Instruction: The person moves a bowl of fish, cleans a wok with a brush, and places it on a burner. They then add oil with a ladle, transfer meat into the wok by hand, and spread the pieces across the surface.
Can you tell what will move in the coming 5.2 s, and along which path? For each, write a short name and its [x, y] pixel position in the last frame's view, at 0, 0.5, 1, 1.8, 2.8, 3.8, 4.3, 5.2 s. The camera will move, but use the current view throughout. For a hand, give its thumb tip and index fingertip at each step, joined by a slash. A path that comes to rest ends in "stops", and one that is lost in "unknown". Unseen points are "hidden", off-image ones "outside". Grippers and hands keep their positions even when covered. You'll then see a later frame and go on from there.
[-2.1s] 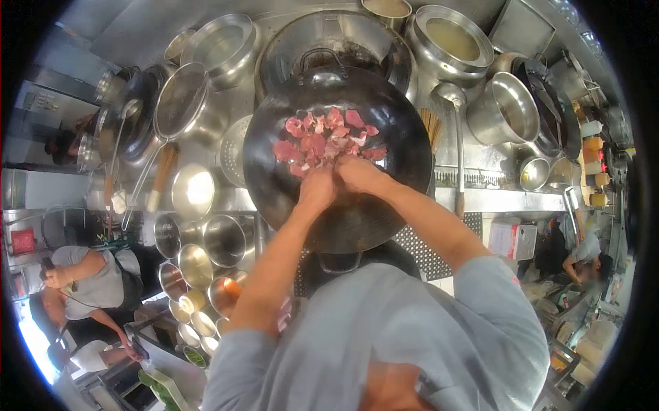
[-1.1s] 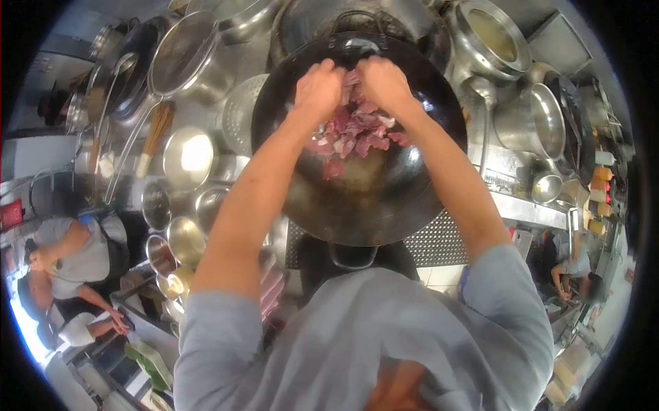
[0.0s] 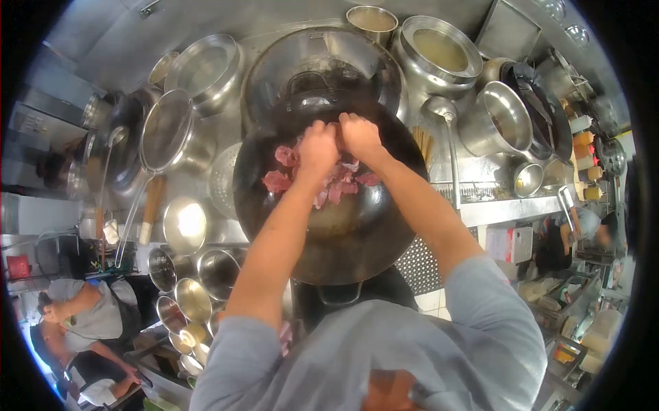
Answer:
black two-handled wok: [331, 189] [331, 189] [331, 189] [331, 189] [322, 108] [326, 87] [330, 82] [330, 82]
raw meat pieces: [325, 173] [321, 167] [319, 164] [318, 165] [316, 99] [320, 79] stops
long steel ladle: [453, 157] [453, 157] [453, 157] [453, 157] [453, 157] [457, 151] [498, 73] [487, 145]
left hand: [332, 139]/[332, 128] [268, 171]/[269, 168] [317, 228]/[315, 228] [331, 260]/[330, 255] [323, 188]/[316, 189] [320, 141]/[313, 141] [368, 191]/[365, 201] [466, 131]/[465, 137]
right hand: [343, 130]/[346, 124] [350, 138]/[344, 132] [321, 178]/[322, 175] [320, 160]/[319, 160] [445, 156]/[444, 149] [449, 200]/[455, 192] [494, 96]/[492, 99] [497, 174]/[487, 177]

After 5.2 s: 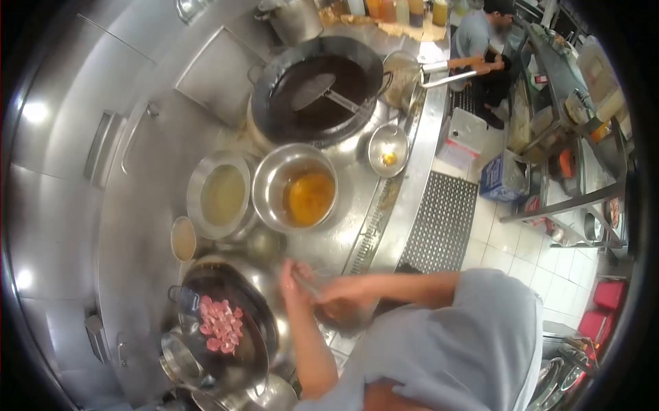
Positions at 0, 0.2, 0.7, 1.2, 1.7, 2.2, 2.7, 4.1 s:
black two-handled wok: [222, 329] [222, 329] [222, 329] [226, 332] [218, 341] [209, 343] stops
raw meat pieces: [220, 324] [220, 324] [220, 324] [220, 326] [216, 333] [210, 335] stops
long steel ladle: [298, 277] [298, 291] [313, 283] [327, 275] stops
left hand: [289, 261]/[294, 264] [292, 277]/[292, 284] [320, 255]/[311, 250] [269, 384]/[263, 380] [254, 387]/[250, 387] [238, 389]/[235, 389] stops
right hand: [320, 302]/[321, 308] [295, 256]/[296, 254] [259, 278]/[253, 272] [160, 340]/[157, 334] [378, 315]/[374, 304] [369, 319]/[364, 315] [369, 314]/[363, 312] [370, 320]/[361, 316]

